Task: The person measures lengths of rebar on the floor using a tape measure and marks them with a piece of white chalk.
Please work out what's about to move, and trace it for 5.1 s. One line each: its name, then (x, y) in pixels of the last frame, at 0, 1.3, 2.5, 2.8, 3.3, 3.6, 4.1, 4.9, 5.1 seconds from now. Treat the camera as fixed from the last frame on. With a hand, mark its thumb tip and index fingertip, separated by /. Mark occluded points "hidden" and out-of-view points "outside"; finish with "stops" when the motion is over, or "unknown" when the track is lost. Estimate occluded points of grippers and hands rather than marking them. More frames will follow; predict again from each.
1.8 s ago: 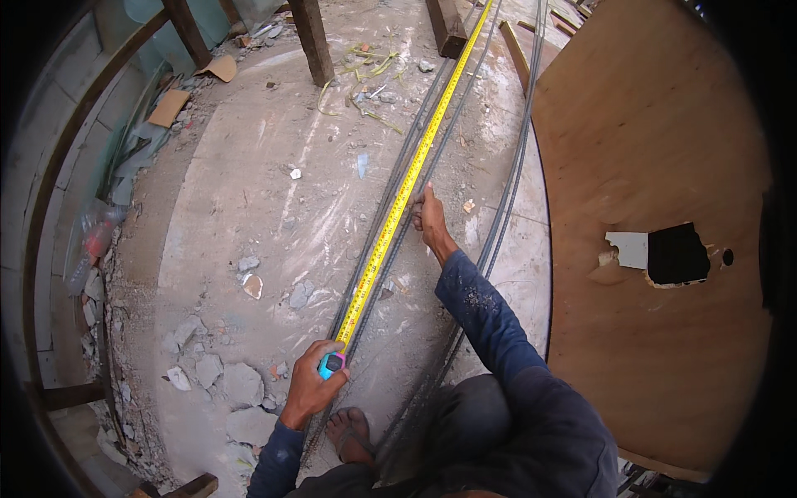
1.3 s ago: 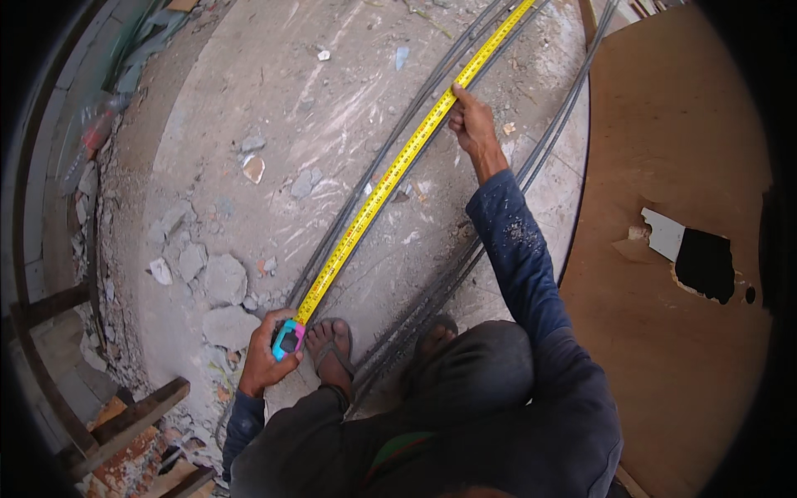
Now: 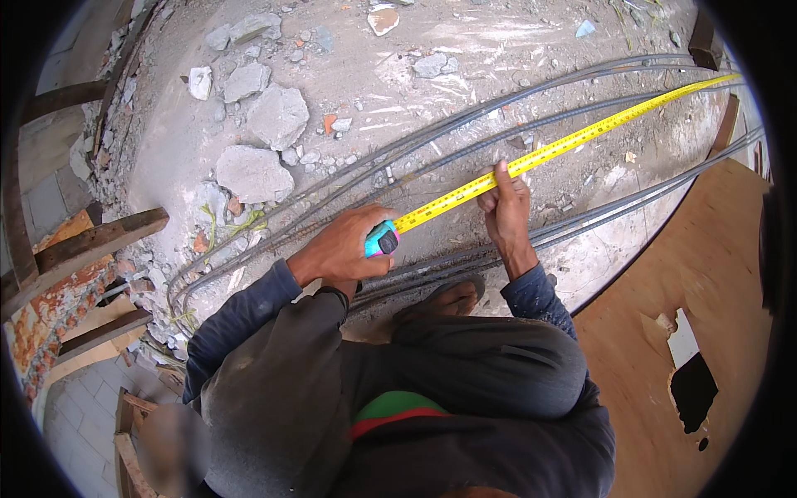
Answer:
turquoise tape measure: (381, 239) (384, 246) (384, 248) (383, 242) (378, 231) (363, 201) (345, 169) (329, 173) (329, 173)
white chalk piece: (382, 20) (382, 20) (382, 20) (382, 20) (382, 20) (382, 20) (380, 9) (509, 115) (462, 147)
left hand: (384, 263)/(397, 222) (387, 265)/(394, 236) (385, 266)/(392, 239) (386, 261)/(394, 231) (388, 248)/(376, 178) (370, 219)/(363, 153) (362, 189)/(353, 149) (438, 165)/(447, 127) (459, 147)/(454, 127)
right hand: (504, 163)/(485, 179) (478, 191)/(465, 211) (519, 171)/(506, 184) (510, 169)/(500, 186) (457, 225)/(464, 238) (505, 131)/(518, 122) (378, 26)/(386, 14) (523, 128)/(521, 114) (473, 155)/(478, 146)

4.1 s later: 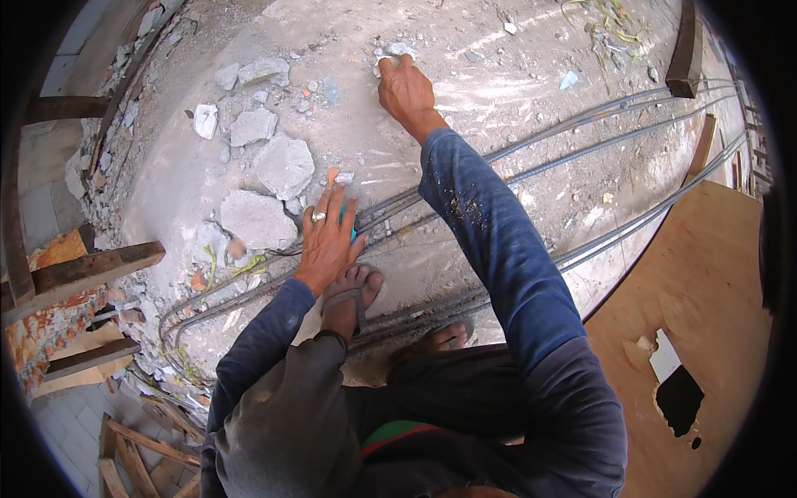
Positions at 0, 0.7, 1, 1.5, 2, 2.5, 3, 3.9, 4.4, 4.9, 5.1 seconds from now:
white chalk piece: (384, 63) (498, 172) (457, 204) (447, 219) (487, 200) (489, 187) (497, 180) (478, 167) (487, 194) (479, 166) (474, 160)
tan and white chalk fragment: hidden hidden hidden (429, 217) (422, 243) (416, 266) stops
left hand: (361, 240)/(354, 202) (433, 219)/(443, 184) (454, 203)/(449, 184) (438, 218)/(437, 207) (433, 262)/(436, 241) (409, 239)/(426, 197) (405, 238)/(425, 199) (404, 227)/(425, 199) stops
right hand: (380, 81)/(388, 69) (510, 183)/(508, 169) (466, 211)/(470, 201) (441, 233)/(456, 227) (481, 205)/(476, 198) (491, 190)/(480, 177) (496, 185)/(499, 179) (479, 175)/(482, 165) (484, 196)/(489, 186) (478, 171)/(480, 155) (479, 166)/(477, 155)

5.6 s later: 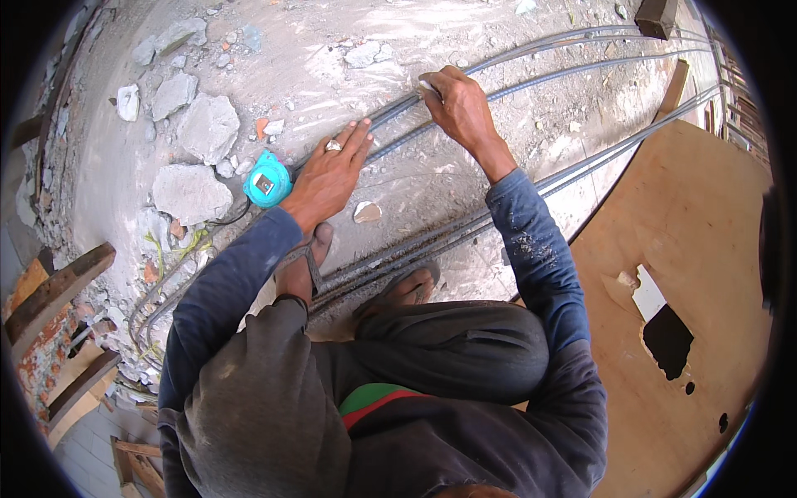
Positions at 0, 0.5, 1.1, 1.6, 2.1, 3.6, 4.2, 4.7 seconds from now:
white chalk piece: (427, 87) (436, 113) (440, 80) (430, 100) (425, 52) hidden hidden hidden
right hand: (429, 91)/(429, 82) (435, 120)/(438, 105) (438, 88)/(440, 79) (431, 100)/(432, 92) (419, 60)/(424, 49) (406, 164)/(405, 153) stops

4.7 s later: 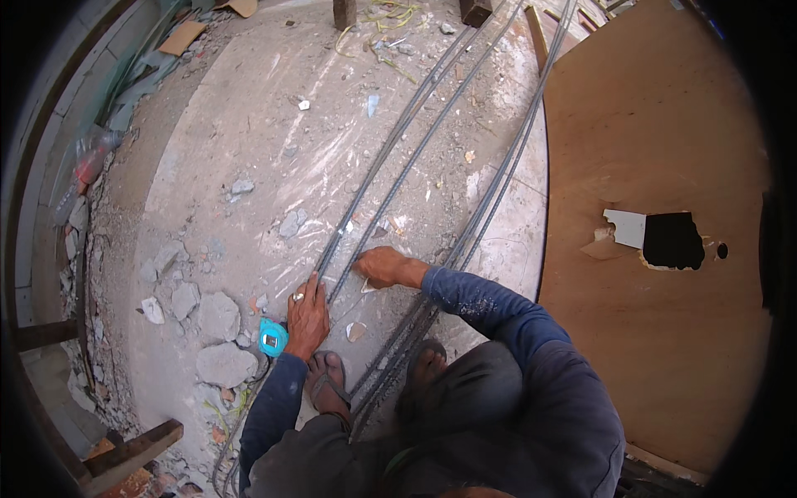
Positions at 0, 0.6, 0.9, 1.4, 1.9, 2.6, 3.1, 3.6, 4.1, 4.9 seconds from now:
turquoise tape measure: (273, 337) (273, 337) (273, 337) (273, 337) (273, 337) (272, 334) (238, 313) (432, 399) hidden hidden
left hand: (324, 310)/(320, 284) (320, 292)/(315, 283) (317, 294)/(315, 288) (321, 304)/(314, 291) (320, 301)/(313, 294) (293, 350)/(276, 319) (265, 329)/(235, 289) (429, 442)/(400, 321) outside outside
right hand: (371, 280)/(365, 272) (367, 285)/(365, 272) (352, 286)/(346, 273) (348, 282)/(333, 269) (350, 281)/(338, 269) (357, 299)/(351, 294) (332, 295)/(338, 283) (394, 453)/(374, 377) unknown

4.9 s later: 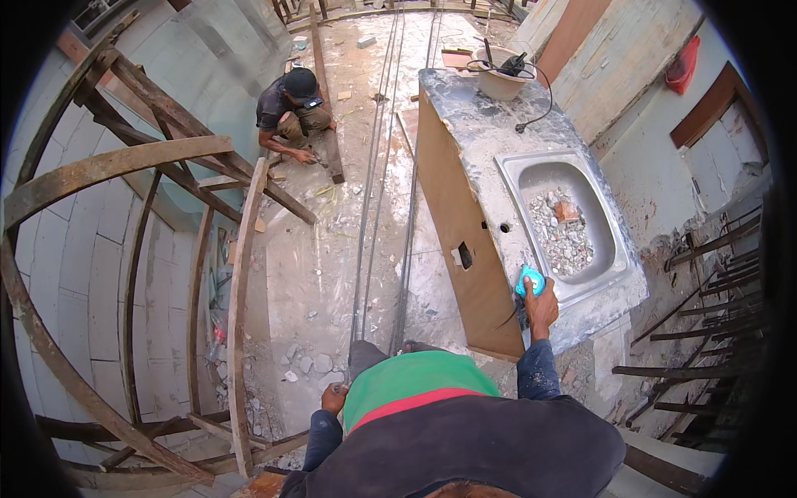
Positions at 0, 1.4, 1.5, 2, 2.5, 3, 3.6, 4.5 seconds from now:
left hand: (347, 387)/(340, 385) (356, 393)/(352, 391) (357, 385)/(354, 384) (327, 276)/(322, 280) (326, 204)/(322, 205) (346, 127)/(343, 132) (348, 81)/(345, 85) (374, 39)/(370, 43)
right hand: (529, 281)/(547, 284) (530, 288)/(549, 279) (532, 289)/(551, 280) (476, 189)/(491, 178) (461, 195)/(483, 178) (473, 210)/(485, 188) (424, 95)/(436, 99) (441, 48)/(444, 54)

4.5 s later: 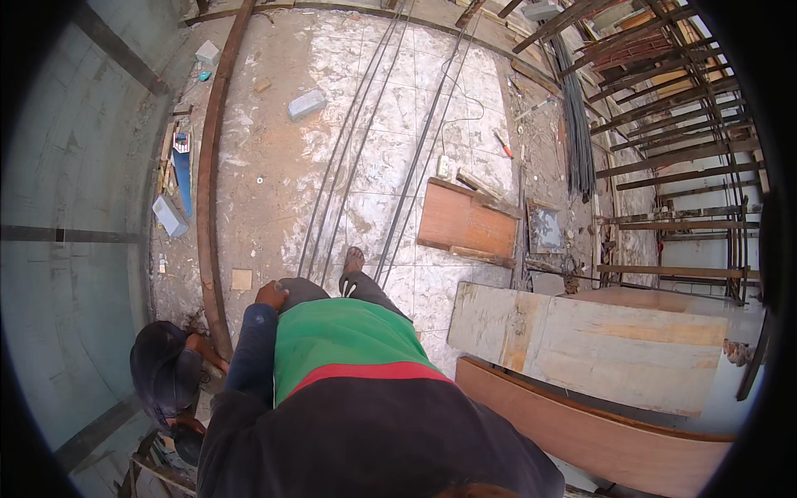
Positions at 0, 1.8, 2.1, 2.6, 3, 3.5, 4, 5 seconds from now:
white chalk piece: hidden (461, 8) (435, 10) (408, 20) hidden hidden hidden hidden
long steel rebar rod: (330, 162) (330, 162) (330, 162) (330, 162) (342, 126) (339, 139) (348, 127) (355, 118)
left hand: (288, 291)/(280, 286) (419, 69)/(412, 75) (403, 65)/(399, 73) (449, 41)/(445, 51) (436, 40)/(430, 51) (430, 41)/(432, 49) (446, 38)/(449, 41) (460, 76)/(461, 81)
right hand: (413, 354)/(416, 350) (458, 8)/(456, 9) (438, 11)/(436, 12) (410, 20)/(407, 21) (385, 45)/(379, 45) (371, 66)/(367, 65) stops

